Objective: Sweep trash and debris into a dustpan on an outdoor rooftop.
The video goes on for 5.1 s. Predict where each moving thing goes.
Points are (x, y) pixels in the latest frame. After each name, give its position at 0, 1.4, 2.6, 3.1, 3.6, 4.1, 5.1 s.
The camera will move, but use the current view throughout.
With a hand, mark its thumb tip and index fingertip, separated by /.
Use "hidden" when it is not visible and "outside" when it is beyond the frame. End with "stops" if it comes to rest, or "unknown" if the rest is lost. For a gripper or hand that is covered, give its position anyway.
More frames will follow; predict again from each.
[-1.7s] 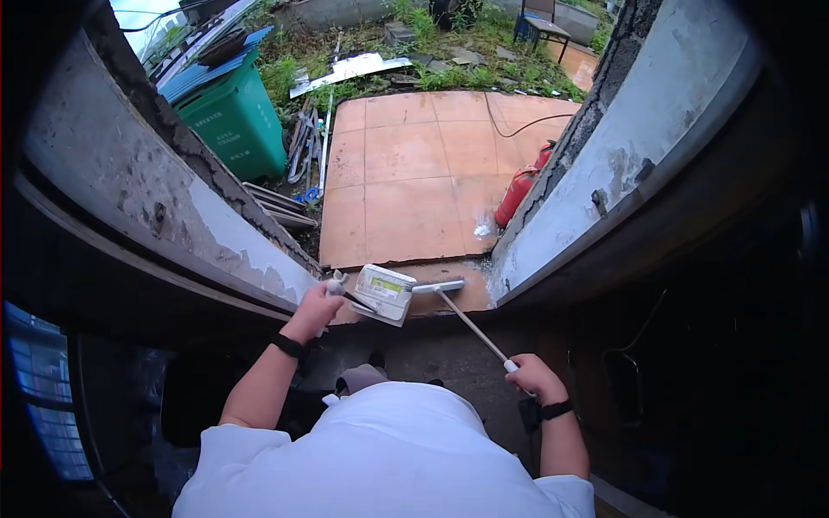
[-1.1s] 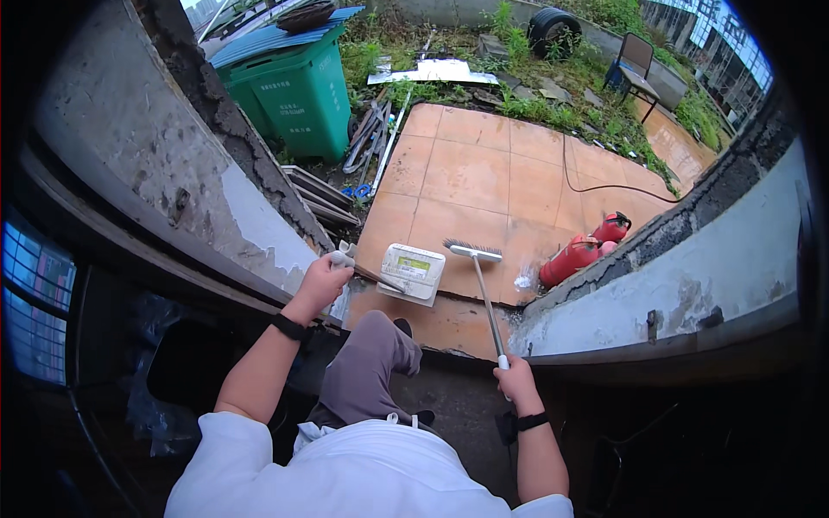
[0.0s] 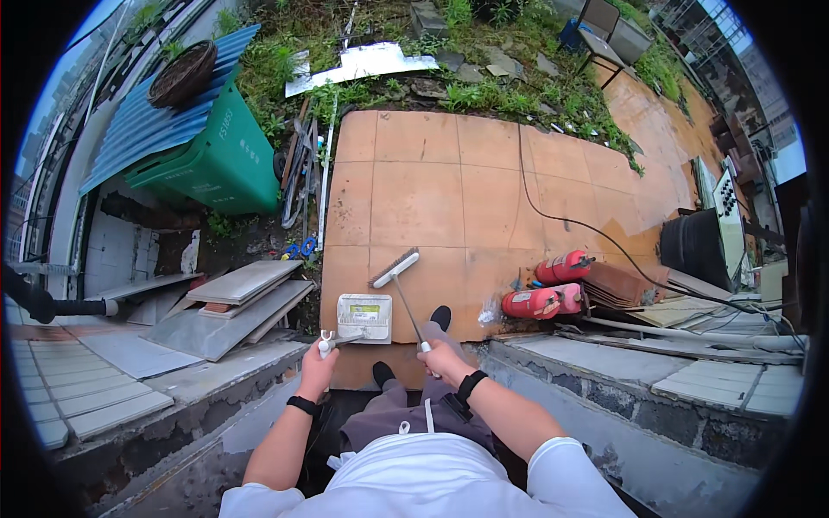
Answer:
white long-handled dustpan: (364, 320) (494, 104) (602, 69) (643, 82) (664, 90) (687, 100) (703, 104)
broom with white head and metal handle: (403, 293) (592, 163) (620, 169) (656, 159) (674, 152) (694, 150) (711, 144)
left hand: (336, 351)/(332, 339) (477, 78)/(471, 79) (591, 54)/(589, 55) (633, 63)/(631, 63) (660, 81)/(657, 81) (678, 82)/(677, 81) (696, 89)/(695, 88)
right hand: (417, 357)/(421, 351) (576, 205)/(575, 208) (609, 177)/(611, 177) (652, 167)/(653, 167) (675, 161)/(675, 162) (695, 156)/(695, 157) (713, 148)/(713, 149)

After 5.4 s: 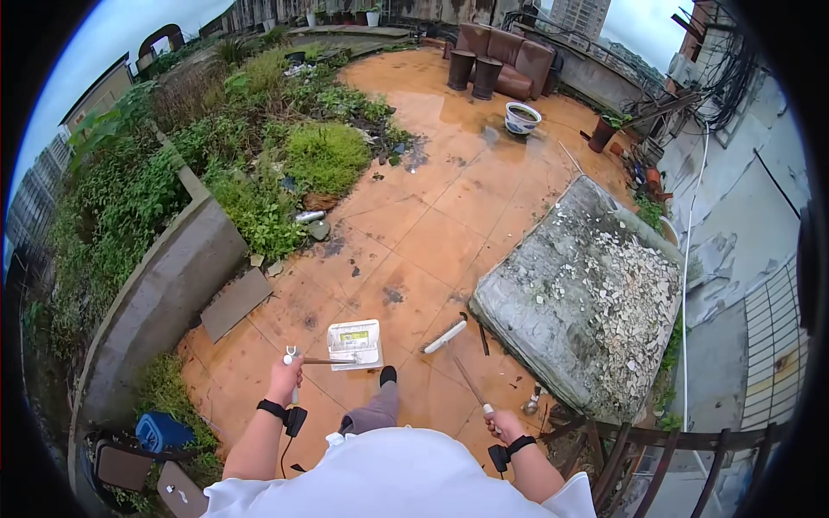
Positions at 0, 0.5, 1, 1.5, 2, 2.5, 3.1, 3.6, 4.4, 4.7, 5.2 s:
white long-handled dustpan: (354, 346) (391, 212) (431, 129) (438, 104) (439, 79) (439, 61) (426, 46) (411, 41) (397, 31) (394, 27) (380, 24)
broom with white head and metal handle: (459, 363) (473, 237) (477, 160) (508, 142) (495, 101) (471, 72) (442, 49) (436, 43) (416, 33) (416, 32) (396, 27)
left hand: (304, 357)/(300, 362) (371, 203)/(368, 207) (401, 130)/(399, 132) (424, 97)/(422, 99) (427, 76)/(426, 78) (428, 58)/(428, 59) (419, 45)/(418, 47) (405, 39)/(404, 41) (393, 30)/(392, 32) (387, 26)/(386, 27) (376, 23)/(375, 25)
right hand: (485, 417)/(488, 420) (499, 293)/(499, 297) (503, 183)/(505, 183) (517, 152)/(519, 151) (507, 107)/(508, 108) (487, 80)/(488, 81) (457, 54)/(458, 55) (447, 45)/(448, 46) (427, 35)/(427, 35) (422, 34)/(422, 34) (405, 28)/(406, 28)

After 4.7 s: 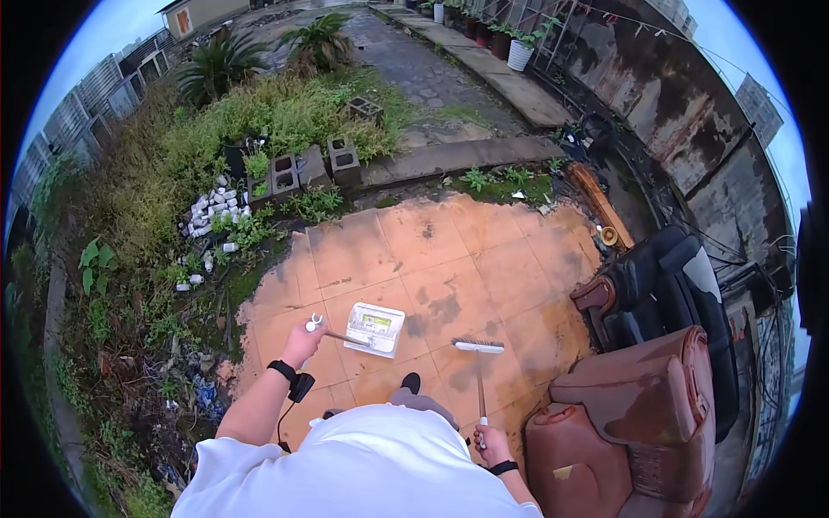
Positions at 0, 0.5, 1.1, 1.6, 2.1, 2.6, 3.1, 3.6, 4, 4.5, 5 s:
white long-handled dustpan: (373, 330) (386, 199) (413, 105) (425, 70) (429, 57) (439, 45) (446, 44) (453, 41) stops
broom with white head and metal handle: (481, 374) (468, 221) (473, 133) (469, 101) (486, 95) (486, 75) (480, 60) (482, 52) (477, 49) (467, 50) (471, 46)
left hand: (326, 328)/(324, 331) (352, 208)/(350, 210) (395, 103)/(393, 106) (413, 72)/(412, 74) (420, 55)/(418, 57) (432, 44)/(430, 45) (440, 41)/(438, 43) (451, 40)/(448, 42) stops
right hand: (477, 425)/(478, 428) (488, 262)/(490, 264) (487, 164)/(488, 166) (482, 117)/(483, 117) (490, 103)/(491, 102) (494, 84)/(494, 84) (489, 66)/(491, 68) (489, 56)/(491, 58) (485, 51)/(486, 53) (480, 50)/(481, 52) (487, 47)/(487, 49)

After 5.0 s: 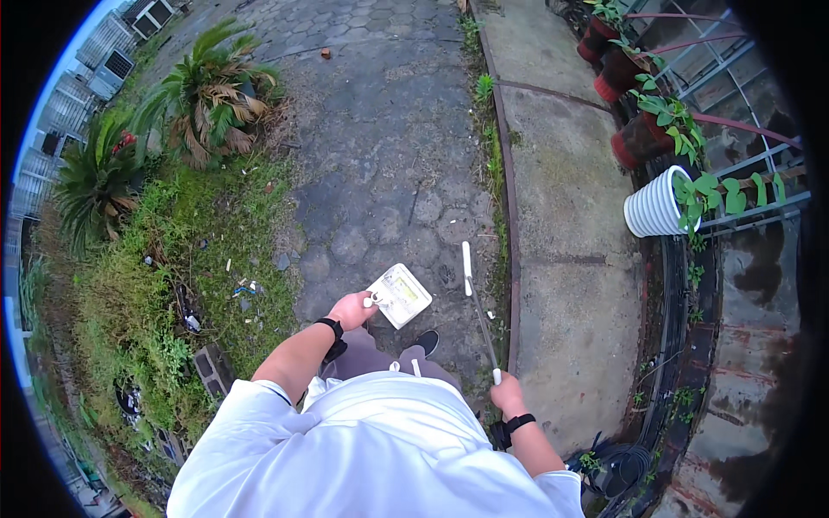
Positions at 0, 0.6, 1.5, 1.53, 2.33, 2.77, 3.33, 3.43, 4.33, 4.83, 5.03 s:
white long-handled dustpan: (399, 295) (367, 211) (350, 127) (352, 122) (355, 71) (337, 42) (327, 6) (326, 4) outside outside outside
broom with white head and metal handle: (475, 299) (434, 226) (442, 118) (441, 115) (415, 83) (433, 42) (387, 6) (382, 0) outside outside outside
left hand: (375, 307)/(373, 298) (368, 232)/(366, 227) (349, 135)/(346, 137) (351, 131)/(348, 133) (347, 72)/(346, 75) (327, 42)/(326, 46) (321, 10)/(320, 12) (323, 7)/(322, 10) outside outside outside
right hand: (497, 385)/(498, 375) (457, 289)/(461, 290) (463, 161)/(468, 164) (463, 157)/(468, 160) (449, 104)/(454, 107) (446, 60)/(449, 63) (412, 11)/(415, 14) (406, 5)/(408, 7) outside outside outside

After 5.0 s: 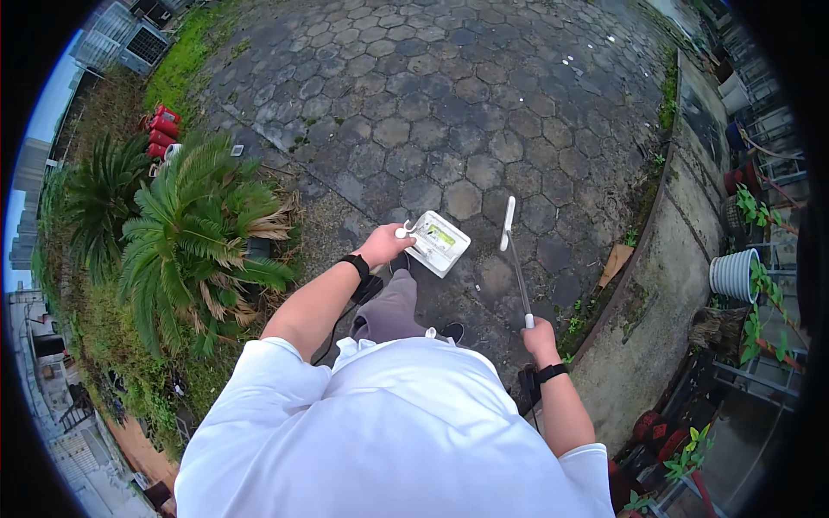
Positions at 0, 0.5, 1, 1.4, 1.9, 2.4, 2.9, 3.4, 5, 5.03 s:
white long-handled dustpan: (437, 243) (429, 154) (404, 148) (417, 138) (391, 126) (350, 125) (333, 126) (332, 123) (330, 119) (331, 116)
broom with white head and metal handle: (514, 253) (506, 179) (485, 148) (434, 144) (485, 116) (410, 123) (394, 109) (382, 119) (385, 93) (396, 89)
left hand: (414, 241)/(412, 239) (406, 177)/(407, 169) (398, 164)/(396, 160) (407, 147)/(404, 146) (371, 137)/(371, 136) (346, 136)/(345, 136) (333, 136)/(334, 136) (337, 135)/(337, 134) (316, 127)/(317, 128) (317, 124)/(317, 124)
right hand: (526, 331)/(529, 322) (521, 238)/(521, 237) (500, 201)/(503, 203) (509, 181)/(502, 179) (503, 165)/(506, 167) (436, 156)/(440, 160) (442, 136)/(447, 132) (416, 144)/(421, 147) (429, 116)/(436, 118) (436, 113)/(444, 115)

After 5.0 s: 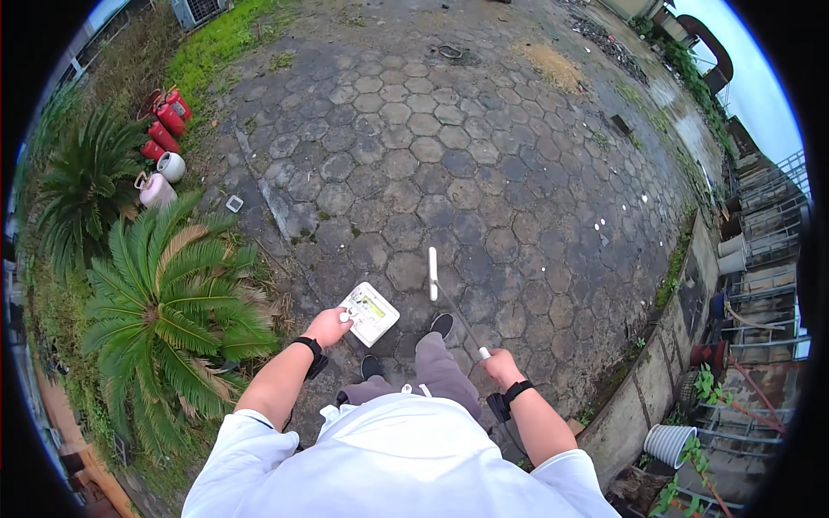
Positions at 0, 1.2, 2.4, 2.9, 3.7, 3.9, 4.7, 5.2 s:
white long-handled dustpan: (368, 313) (418, 174) (429, 118) (401, 103) (394, 77) (391, 65) (363, 46) (388, 32)
broom with white head and metal handle: (448, 299) (473, 196) (453, 127) (479, 118) (416, 79) (442, 73) (375, 50) (457, 47)
left hand: (349, 321)/(348, 314) (414, 186)/(409, 183) (425, 122)/(421, 124) (395, 107)/(392, 109) (383, 77)/(381, 80) (379, 66)/(376, 68) (358, 49)/(357, 51) (377, 30)/(375, 33)
right hand: (481, 363)/(486, 358) (509, 258)/(510, 255) (490, 157)/(488, 161) (497, 146)/(499, 150) (467, 100)/(466, 106) (474, 96)/(475, 97) (406, 55)/(407, 60) (464, 60)/(466, 64)

